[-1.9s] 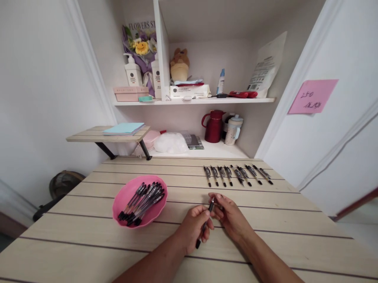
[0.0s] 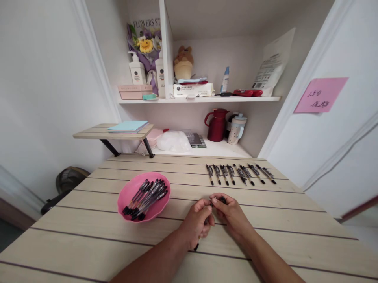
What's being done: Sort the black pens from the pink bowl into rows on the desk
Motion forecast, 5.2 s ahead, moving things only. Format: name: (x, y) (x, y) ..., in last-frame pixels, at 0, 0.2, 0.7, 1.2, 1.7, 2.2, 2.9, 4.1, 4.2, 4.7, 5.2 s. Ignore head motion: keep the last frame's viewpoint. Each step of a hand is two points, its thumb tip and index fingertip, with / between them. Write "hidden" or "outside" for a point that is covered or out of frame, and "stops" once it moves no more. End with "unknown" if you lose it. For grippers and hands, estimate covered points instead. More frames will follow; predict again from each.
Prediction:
black pen: (204, 224) (205, 225) (204, 225) (203, 208) (197, 197) (189, 193) (189, 194) (189, 195) (189, 195) (190, 195) (196, 176)
clear and black pen cap: (223, 200) (228, 195) (225, 198) (230, 196) (221, 195) (204, 183) hidden (204, 171) stops
left hand: (213, 207)/(213, 208) (213, 207)/(214, 208) (212, 206)/(213, 207) (207, 192)/(205, 192) (202, 182)/(200, 184) (199, 181)/(195, 184) (196, 181)/(193, 184) (196, 180)/(195, 183) (196, 181)/(195, 183) (191, 180)/(193, 182) (187, 176)/(189, 177)
right hand: (214, 200)/(213, 198) (220, 195)/(219, 192) (218, 196)/(217, 193) (220, 194)/(220, 190) (213, 195)/(212, 192) (198, 185)/(200, 181) (197, 163)/(200, 160) (208, 179)/(209, 180) (208, 178)/(209, 180) (202, 188)/(206, 196) (204, 189)/(202, 194)

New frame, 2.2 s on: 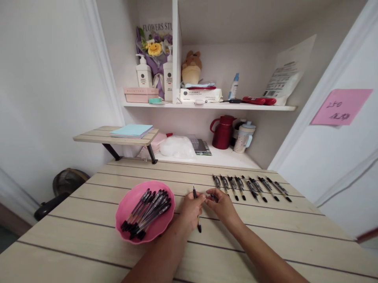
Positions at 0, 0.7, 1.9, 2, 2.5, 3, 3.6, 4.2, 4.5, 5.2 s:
black pen: (197, 210) (196, 210) (197, 212) (197, 212) (197, 212) (203, 189) (206, 186) stops
clear and black pen cap: (211, 197) hidden (210, 182) stops
left hand: (207, 195)/(202, 197) (204, 195)/(200, 198) (204, 194)/(202, 196) (203, 195)/(202, 196) (197, 193)/(199, 196) (194, 189)/(195, 189) (198, 192)/(199, 188) (151, 205)/(151, 206) (147, 204)/(149, 203) (230, 238)/(225, 236)
right hand: (206, 199)/(208, 195) (203, 173)/(206, 169) (216, 191)/(217, 193) (215, 190)/(216, 192) (210, 202)/(214, 212) (211, 204)/(209, 209) (211, 195)/(213, 200) (221, 234)/(224, 246) (220, 235)/(224, 248) (226, 216)/(222, 221)

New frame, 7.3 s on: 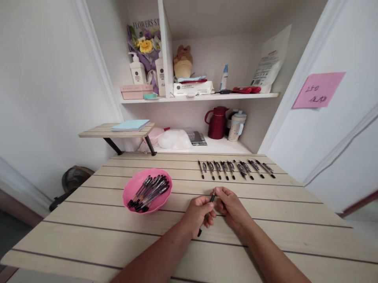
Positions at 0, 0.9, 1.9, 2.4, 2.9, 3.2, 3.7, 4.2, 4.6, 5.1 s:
black pen: (206, 214) (207, 216) (196, 178) (189, 171) stops
clear and black pen cap: hidden (226, 195) (230, 193) (226, 192) (225, 192) (225, 190) (214, 195) (200, 163) (198, 164) (195, 166)
left hand: (216, 204)/(215, 208) (213, 203)/(217, 209) (197, 168)/(196, 168) (190, 162)/(187, 162) (193, 161)/(189, 160) (214, 176)/(213, 179) (209, 192)/(206, 193) (204, 194)/(202, 194) (204, 194)/(203, 194) (202, 191)/(200, 191)
right hand: (216, 190)/(215, 194) (217, 192)/(214, 192) (219, 189)/(219, 187) (215, 188)/(215, 189) (215, 188)/(215, 189) (217, 187)/(220, 186) (213, 189)/(216, 193) (200, 166)/(198, 164) (197, 164)/(197, 162) (199, 174)/(199, 177)

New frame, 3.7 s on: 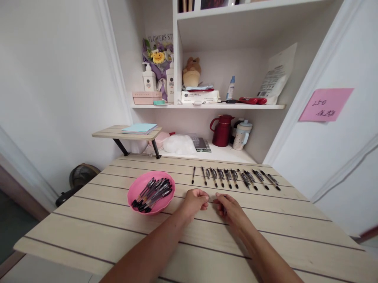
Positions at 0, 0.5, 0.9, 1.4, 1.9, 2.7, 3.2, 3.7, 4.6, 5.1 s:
clear and black pen cap: (216, 201) (203, 168) (201, 170) stops
left hand: (211, 198)/(208, 199) (206, 200)/(204, 200) (206, 199)/(205, 199) (204, 196)/(202, 196) (203, 196)/(200, 194) (201, 196)/(200, 193) (201, 196)/(201, 193) (197, 186)/(193, 181) (198, 177)/(195, 175) (158, 179)/(157, 179)
right hand: (216, 195)/(218, 199) (203, 172)/(202, 170) (200, 170)/(200, 168) (202, 179)/(202, 182) (203, 197)/(204, 199) (202, 176)/(203, 179) (203, 177)/(204, 179) (209, 216)/(212, 223) stops

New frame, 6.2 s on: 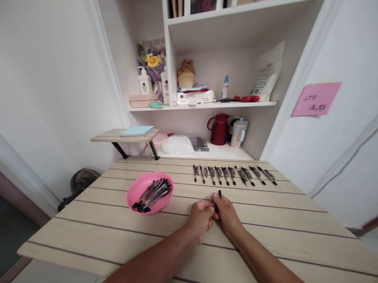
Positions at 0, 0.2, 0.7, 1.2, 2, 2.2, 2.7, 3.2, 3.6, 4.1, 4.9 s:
black pen: (212, 212) (213, 208) (212, 211) (210, 208) (209, 206) (207, 207) (208, 207) (208, 206) (208, 206) (206, 203) (206, 202)
clear and black pen cap: (219, 197) (220, 195) (222, 193) (228, 192) (226, 196) (227, 196) (227, 196) (227, 196) (227, 196) (233, 193) (275, 199)
left hand: (216, 206)/(215, 210) (218, 207)/(220, 210) (218, 210)/(219, 203) (213, 208)/(215, 204) (211, 205)/(212, 206) (212, 205)/(212, 205) (212, 205)/(212, 205) (212, 205)/(212, 206) (213, 204)/(212, 206) (209, 200)/(209, 203) (212, 200)/(211, 203)
right hand: (213, 193)/(212, 203) (215, 191)/(215, 202) (219, 190)/(215, 198) (223, 191)/(225, 192) (217, 192)/(217, 196) (216, 192)/(217, 197) (217, 192)/(217, 197) (217, 193)/(216, 195) (217, 193)/(217, 196) (222, 189)/(222, 189) (274, 200)/(274, 202)

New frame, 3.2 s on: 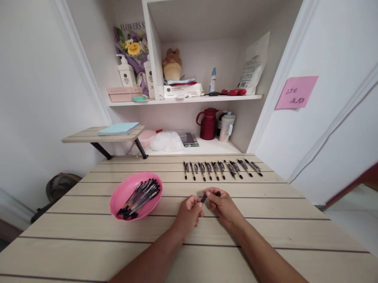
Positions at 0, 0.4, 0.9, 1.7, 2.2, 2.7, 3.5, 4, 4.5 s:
clear and black pen cap: (217, 194) (217, 194) (223, 190) (261, 191) (263, 194) (263, 194) (281, 185) stops
right hand: (207, 192)/(206, 194) (207, 192)/(207, 194) (212, 187)/(212, 186) (260, 192)/(260, 193) (264, 185)/(261, 185) (271, 195)/(272, 197) (284, 187)/(285, 189) (295, 189)/(294, 190) (299, 200)/(296, 199)

